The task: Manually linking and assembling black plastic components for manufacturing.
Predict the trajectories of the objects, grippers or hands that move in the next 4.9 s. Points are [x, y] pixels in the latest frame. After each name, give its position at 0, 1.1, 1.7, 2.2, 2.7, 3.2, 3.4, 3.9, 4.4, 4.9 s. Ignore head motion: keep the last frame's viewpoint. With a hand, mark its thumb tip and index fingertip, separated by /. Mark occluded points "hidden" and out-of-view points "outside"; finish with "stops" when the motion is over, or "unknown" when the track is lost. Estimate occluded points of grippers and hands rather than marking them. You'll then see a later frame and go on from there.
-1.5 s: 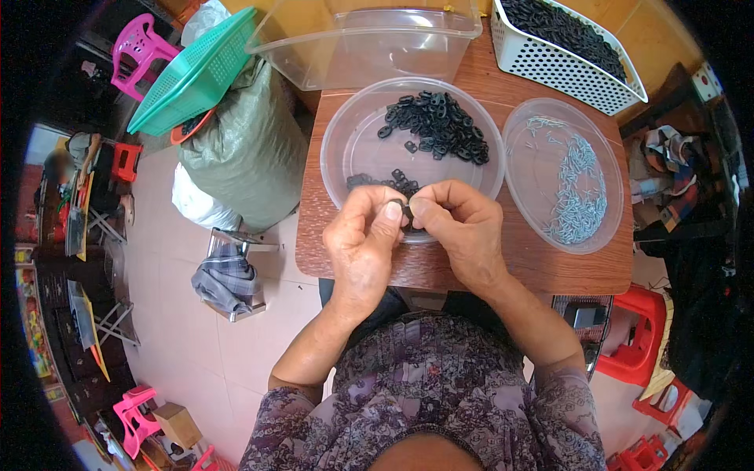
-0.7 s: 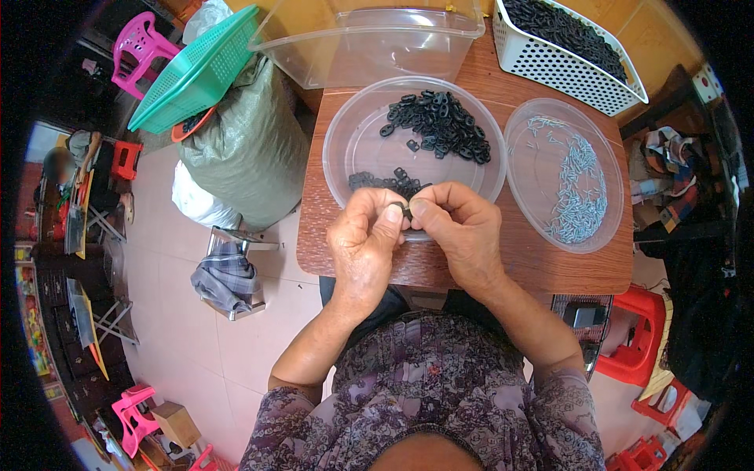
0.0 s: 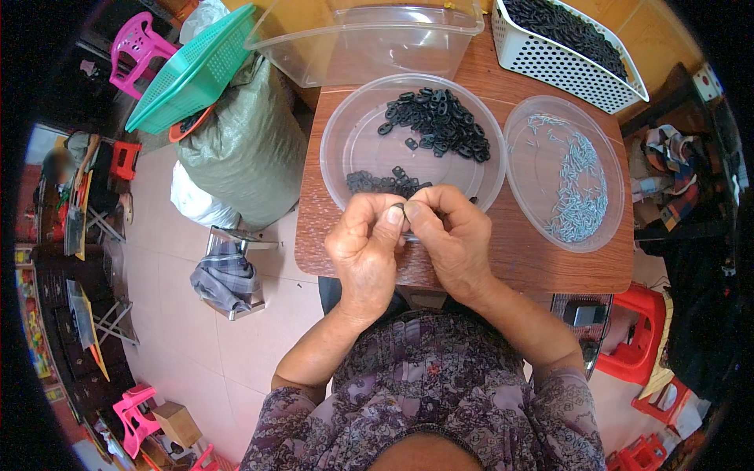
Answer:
small black plastic buckle base: [401, 208] [368, 182] [358, 178] [377, 182] [377, 186] [375, 195] [373, 196] [376, 200] [390, 207] [385, 204]
black plastic oval ring: hidden hidden [393, 170] [393, 187] [393, 209] [393, 211] [392, 214] [394, 221] [411, 195] [410, 193]
left hand: [397, 207]/[402, 212] [364, 181]/[370, 179] [354, 177]/[360, 175] [373, 183]/[376, 180] [372, 191]/[371, 183] [371, 197]/[369, 189] [370, 200]/[369, 192] [373, 202]/[372, 194] [384, 207]/[384, 193] [380, 204]/[380, 186]
right hand: [412, 209]/[409, 209] [395, 125]/[388, 123] [400, 179]/[405, 166] [402, 210]/[398, 195] [402, 216]/[398, 197] [399, 223]/[399, 199] [400, 225]/[398, 204] [405, 226]/[406, 209] [425, 195]/[421, 187] [422, 190]/[418, 186]

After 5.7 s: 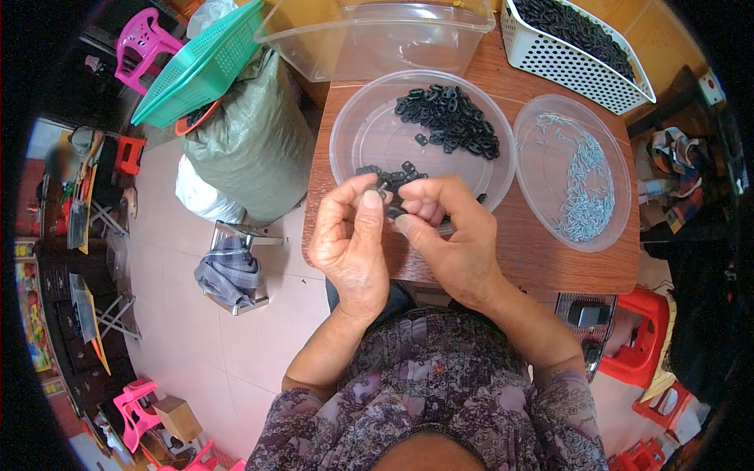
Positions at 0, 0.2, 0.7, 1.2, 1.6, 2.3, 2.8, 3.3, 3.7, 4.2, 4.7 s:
small black plastic buckle base: [376, 191] [390, 196] [383, 196] [388, 205] [390, 204] [394, 208] [392, 205] [398, 204] [400, 206] [406, 210] [406, 212]
black plastic oval ring: [395, 212] [399, 214] [400, 203] [407, 197] [405, 193] [400, 197] [397, 199] [403, 198] [406, 200] stops
left hand: [374, 194]/[370, 179] [384, 198]/[378, 183] [378, 198]/[372, 184] [381, 208]/[377, 193] [387, 208]/[381, 193] [390, 210]/[383, 195] [387, 207]/[375, 191] [390, 205]/[377, 184] [392, 206]/[383, 180] [403, 211]/[398, 183] [398, 213]/[398, 191]
right hand: [408, 220]/[410, 192] [404, 219]/[407, 194] [406, 212]/[409, 196] [418, 198]/[411, 184] [418, 190]/[408, 183] [416, 197]/[409, 190] [414, 204]/[408, 190] [410, 216]/[414, 187] [411, 219]/[417, 188] stops

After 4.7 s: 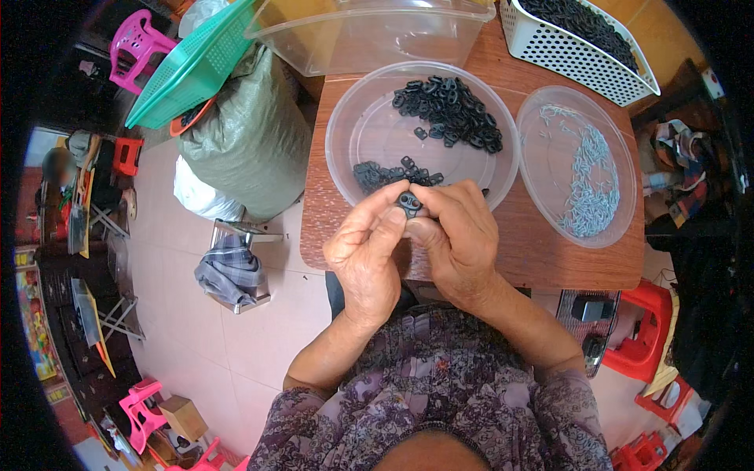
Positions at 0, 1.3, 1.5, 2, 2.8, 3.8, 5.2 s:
small black plastic buckle base: [406, 210] [409, 216] [407, 217] [405, 219] [413, 231] [565, 136] hidden
black plastic oval ring: [409, 201] [410, 210] [408, 211] [407, 214] [414, 227] [565, 132] hidden
left hand: [398, 211]/[398, 188] [404, 225]/[393, 199] [398, 224]/[389, 200] [393, 227]/[387, 203] [402, 239]/[392, 223] [420, 144]/[416, 136] [423, 150]/[414, 138]
right hand: [416, 221]/[422, 189] [413, 224]/[422, 194] [412, 225]/[419, 195] [411, 230]/[418, 200] [415, 241]/[422, 213] [570, 142]/[569, 128] [594, 133]/[591, 122]

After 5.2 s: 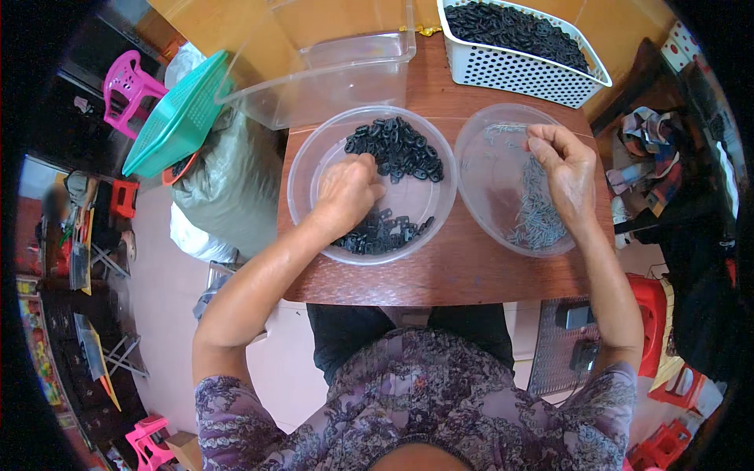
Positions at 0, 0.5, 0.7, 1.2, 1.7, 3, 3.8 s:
small black plastic buckle base: hidden hidden hidden hidden [376, 226] [368, 226] [367, 208]
small metal pin: hidden hidden hidden [397, 211] [387, 227] hidden hidden
left hand: [377, 188]/[367, 178] [387, 221]/[397, 189] [385, 233]/[397, 196] [391, 224]/[376, 189] [373, 226]/[376, 219] [368, 226]/[373, 219] [369, 211]/[370, 210]
right hand: [534, 143]/[531, 132] [420, 218]/[419, 211] [399, 224]/[401, 223] [408, 211]/[405, 220] [392, 233]/[396, 232] [507, 152]/[508, 150] [387, 224]/[388, 223]

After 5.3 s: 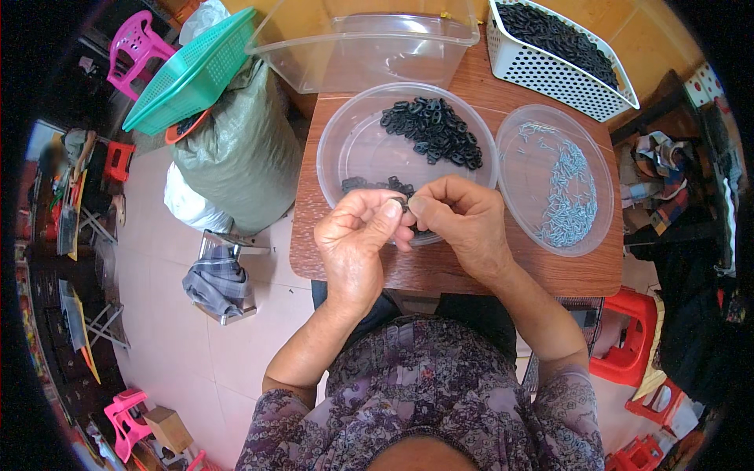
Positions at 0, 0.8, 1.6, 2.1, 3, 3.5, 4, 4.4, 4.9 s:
small black plastic buckle base: [399, 204] [400, 204] [396, 203] [399, 206] [375, 192] stops
left hand: [394, 204]/[399, 201] [399, 205]/[403, 202] [392, 206]/[396, 198] [397, 208]/[403, 202] [378, 195]/[380, 183] [375, 195]/[377, 183] unknown
right hand: [418, 204]/[413, 206] [414, 208]/[416, 211] [412, 205]/[416, 206] [410, 212]/[418, 210] [432, 137]/[430, 134] [418, 135]/[412, 129] [408, 141]/[407, 133] [401, 147]/[404, 137] [400, 174]/[406, 166]

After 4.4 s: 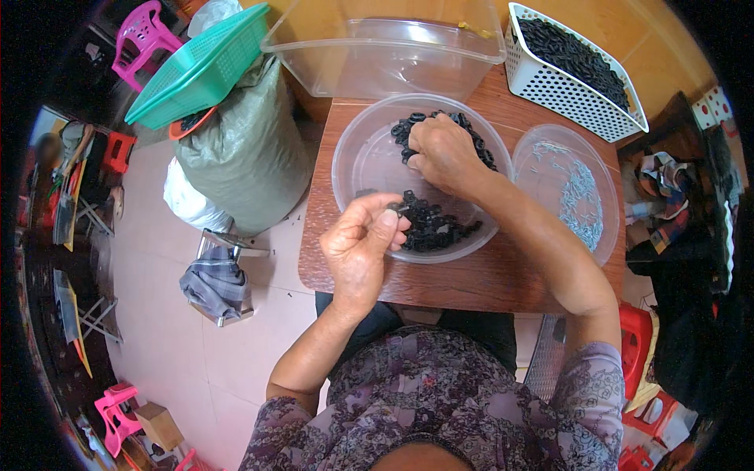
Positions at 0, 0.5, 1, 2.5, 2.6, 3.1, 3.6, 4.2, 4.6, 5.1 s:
small black plastic buckle base: [392, 208] [389, 204] [397, 208] [402, 223] [402, 223] [402, 224] [404, 221] [412, 223] [417, 224] [420, 229]
black plastic oval ring: hidden [412, 178] [411, 203] [414, 207] [415, 208] [412, 211] [409, 215] [416, 215] [421, 217] [424, 223]
left hand: [392, 212]/[395, 199] [387, 207]/[389, 192] [392, 211]/[397, 193] [401, 225]/[399, 209] unknown
right hand: [415, 158]/[419, 149] [416, 189]/[422, 180] [421, 210]/[419, 205] [425, 200]/[419, 201] [425, 201]/[420, 201] [424, 208]/[418, 205] [422, 215]/[417, 210] [430, 221]/[425, 212] [427, 239]/[430, 212] [431, 245]/[435, 218]

